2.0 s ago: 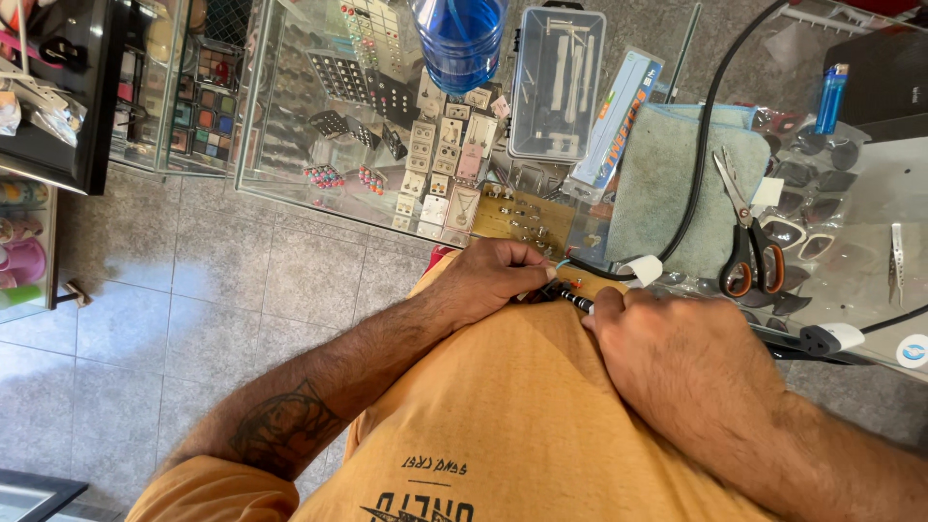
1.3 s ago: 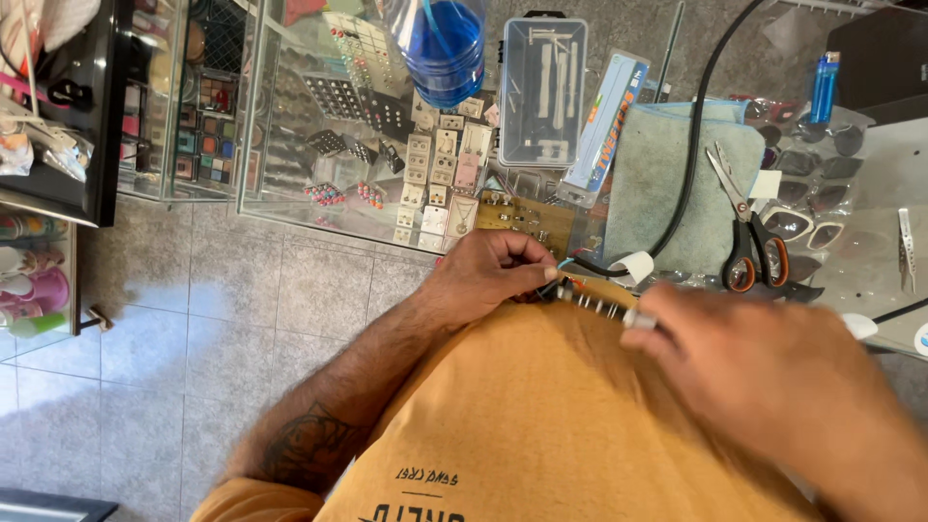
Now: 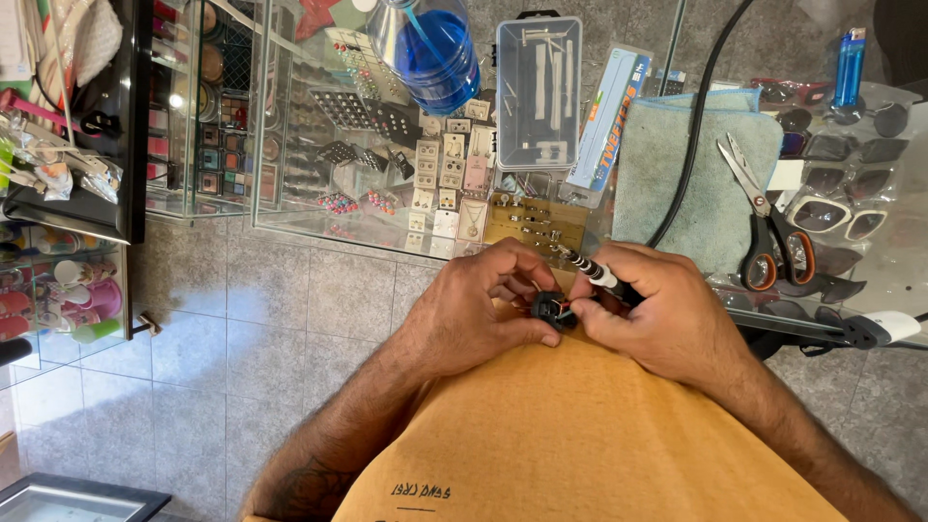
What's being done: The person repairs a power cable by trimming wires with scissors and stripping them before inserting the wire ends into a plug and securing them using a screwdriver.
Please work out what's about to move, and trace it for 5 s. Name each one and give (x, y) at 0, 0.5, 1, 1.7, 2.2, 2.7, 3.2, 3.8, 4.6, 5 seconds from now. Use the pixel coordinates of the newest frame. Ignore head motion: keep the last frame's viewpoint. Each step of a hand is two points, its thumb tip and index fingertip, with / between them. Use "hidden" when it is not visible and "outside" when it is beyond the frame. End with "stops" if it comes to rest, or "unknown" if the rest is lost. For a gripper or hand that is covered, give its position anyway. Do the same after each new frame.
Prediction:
black and white precision screwdriver: (602, 276) (599, 288) (586, 288) (574, 282) (570, 291) (567, 295) (569, 295) (571, 296) (571, 301) (573, 304)
right hand: (574, 306)/(585, 298) (572, 303)/(574, 296) (574, 295)/(571, 285) (575, 295)/(582, 284) (576, 294)/(595, 302) (592, 309)/(599, 305) (586, 305)/(588, 300) stops

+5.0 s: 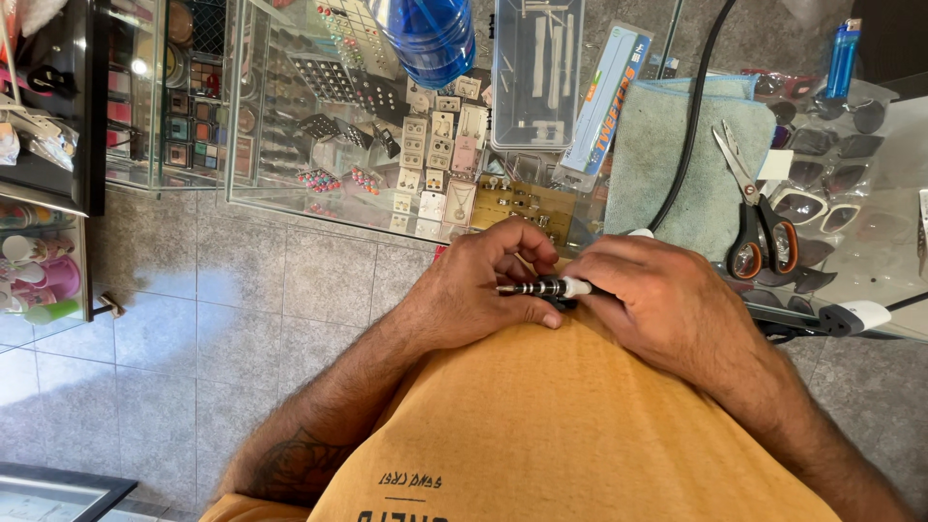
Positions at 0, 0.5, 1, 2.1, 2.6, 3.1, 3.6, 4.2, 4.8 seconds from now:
black and white precision screwdriver: (570, 287) (586, 290) (585, 307) (582, 298) (606, 283) (590, 297) (593, 277) (615, 267) (605, 275)
black plug insert: (555, 300) (554, 295) (549, 291) (549, 288) (548, 292) (548, 283) (552, 281) (557, 291) (553, 292)
black power cable: (690, 130) (690, 130) (691, 131) (692, 132) (708, 126) (711, 122) (705, 118) (701, 119) (696, 124)
left hand: (560, 325)/(549, 264) (561, 330)/(551, 264) (544, 313)/(548, 269) (561, 327)/(548, 273) (558, 322)/(555, 273) (560, 317)/(558, 266) (563, 311)/(557, 262) (568, 270)/(562, 270) (569, 324)/(559, 271)
right hand: (580, 289)/(565, 277) (591, 290)/(594, 290) (602, 303)/(589, 300) (596, 298)/(582, 292) (585, 290)/(587, 278) (599, 289)/(596, 279) (603, 272)/(576, 263) (586, 268)/(593, 251) (582, 284)/(591, 276)

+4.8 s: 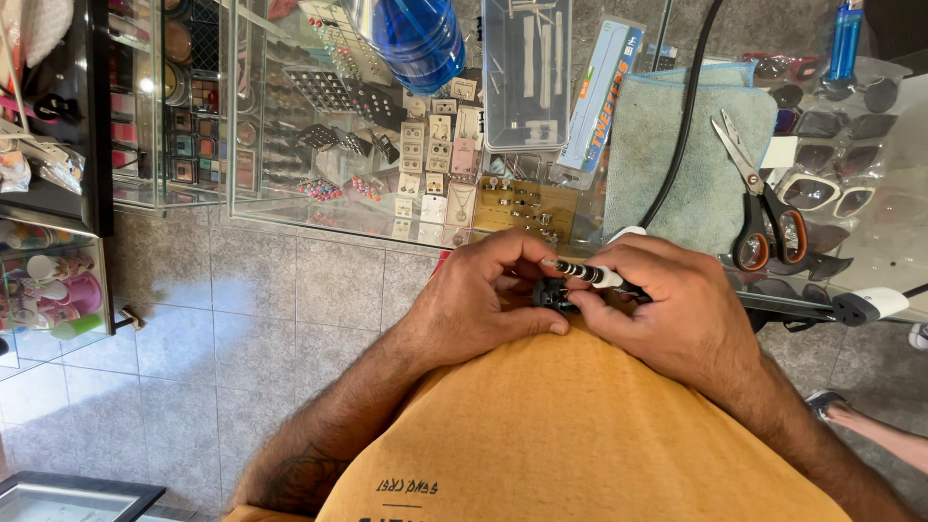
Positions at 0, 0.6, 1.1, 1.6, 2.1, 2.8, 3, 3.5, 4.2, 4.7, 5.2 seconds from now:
black and white precision screwdriver: (600, 277) (577, 294) (580, 297) (584, 276) (577, 282) (574, 288) (573, 290) (569, 296) (598, 292) (589, 303) (607, 308)
right hand: (577, 287)/(586, 278) (599, 296)/(577, 277) (590, 286)/(576, 280) (577, 286)/(591, 272) (584, 285)/(591, 284) (590, 288)/(578, 285) (588, 289)/(579, 283) (588, 294)/(572, 281) (593, 285)/(576, 284) (603, 292)/(579, 292) (607, 301)/(598, 303)

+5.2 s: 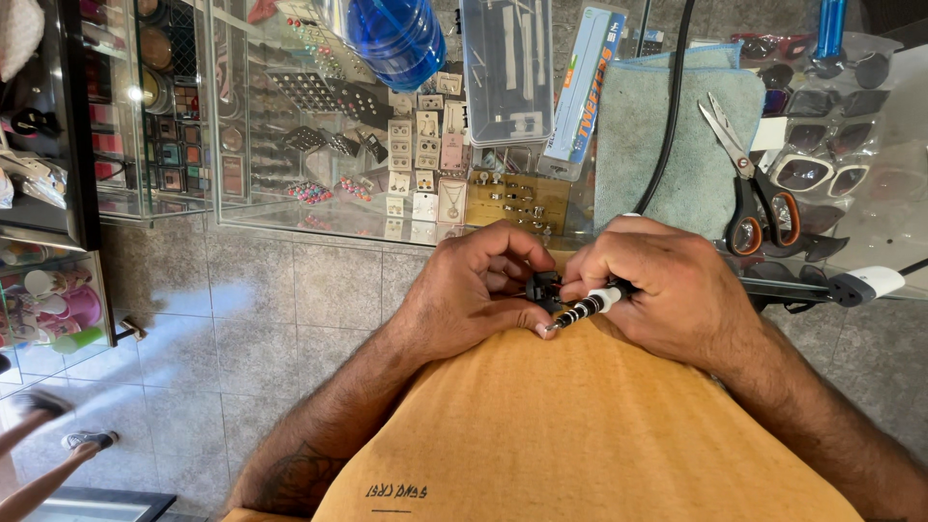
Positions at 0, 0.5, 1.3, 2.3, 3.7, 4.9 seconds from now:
black and white precision screwdriver: (597, 300) (595, 273) (602, 271) (599, 302) (598, 309) (585, 311)
black plug insert: (542, 289) (538, 291) (543, 316) (529, 333) (543, 338) (538, 341)
black power cable: (673, 107) (670, 109) (668, 112) (683, 117) (686, 123) (674, 122)
white plug cover: (631, 218) (627, 219) (621, 222) (643, 239) (637, 244) (619, 238)
left hand: (556, 327)/(544, 270) (555, 317)/(548, 272) (537, 300)/(549, 301) (533, 327)/(538, 326) (527, 336)/(527, 340) (524, 336)/(525, 345)
right hand: (597, 292)/(588, 295) (553, 291)/(580, 278) (560, 300)/(570, 291) (558, 331)/(571, 299) (619, 299)/(607, 290) (615, 295)/(608, 292)

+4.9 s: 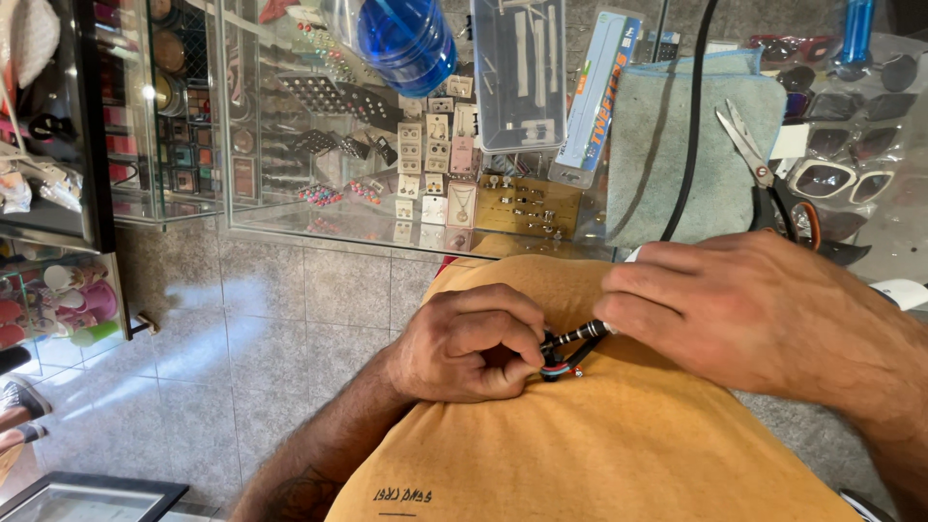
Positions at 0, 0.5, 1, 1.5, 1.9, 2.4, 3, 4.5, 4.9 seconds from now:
black and white precision screwdriver: (599, 328) (600, 329) (598, 326) (596, 320) (600, 330) (580, 336) (599, 334) (580, 322) (593, 332)
black power cable: (695, 138) (693, 140) (691, 140) (690, 136) (691, 139) (668, 137) (668, 142) (647, 134) (644, 139)
white plug cover: (635, 255) (635, 257) (637, 254) (638, 258) (639, 261) (620, 260) (620, 263) (605, 256) (604, 260)
left hand: (536, 352)/(536, 362) (535, 356)/(538, 363) (532, 353)/(536, 364) (533, 350)/(537, 359) (534, 355)/(534, 358) (530, 355)/(535, 365) (525, 359)/(533, 364) (538, 373)/(549, 332) (539, 379)/(554, 344)
right hand: (630, 312)/(623, 309) (612, 307)/(643, 313) (603, 326)/(646, 317) (624, 285)/(643, 310) (603, 350)/(652, 324) (596, 334)/(635, 321) (612, 357)/(647, 329) (617, 337)/(604, 299) (617, 340)/(601, 315)

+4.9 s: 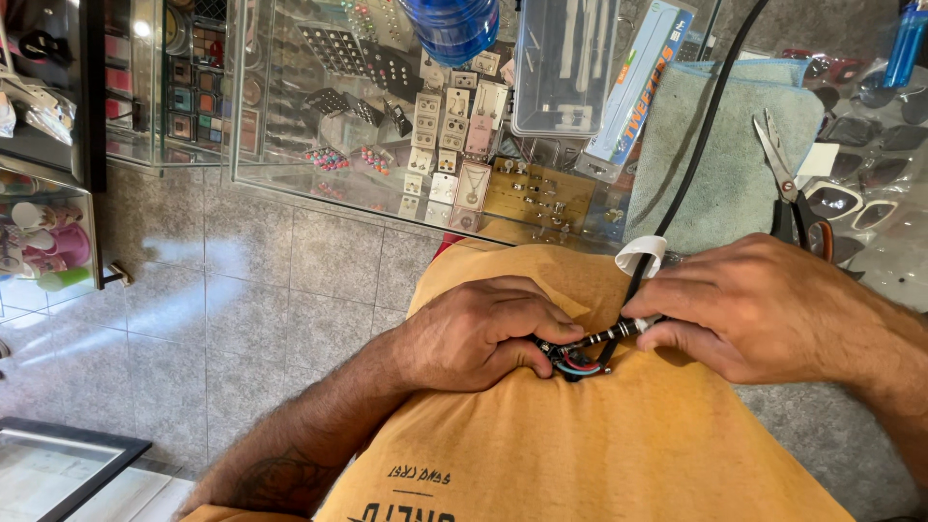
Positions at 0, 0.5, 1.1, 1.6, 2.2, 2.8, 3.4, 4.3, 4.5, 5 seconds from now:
black and white precision screwdriver: (632, 326) (621, 313) (633, 329) (747, 213) (755, 208) stops
black plug insert: (561, 358) (556, 350) (558, 359) (556, 316) (554, 272) (543, 280) stops
black power cable: (703, 133) (699, 135) (705, 136) (712, 126) (735, 104) (745, 115) (760, 122) (755, 121) (750, 121) (757, 127)
white plug cover: (641, 255) (638, 256) (642, 261) (644, 257) (639, 234) (665, 263) (711, 236) (707, 230) (703, 226) hidden
left hand: (558, 369)/(578, 335) (556, 365)/(572, 327) (557, 371)/(576, 341) (553, 333)/(568, 293) (542, 279)/(554, 246) (553, 299)/(547, 267) (566, 293)/(550, 259) (577, 307)/(571, 248) (577, 309)/(569, 251) (579, 297)/(572, 248)
right hand: (643, 337)/(627, 311) (644, 322)/(630, 289) (640, 344)/(632, 322) (731, 231)/(715, 207) (680, 240)/(696, 183) (609, 264)/(594, 248) (616, 275)/(602, 260) (598, 266)/(591, 244) (602, 266)/(598, 255) (589, 277)/(593, 266)

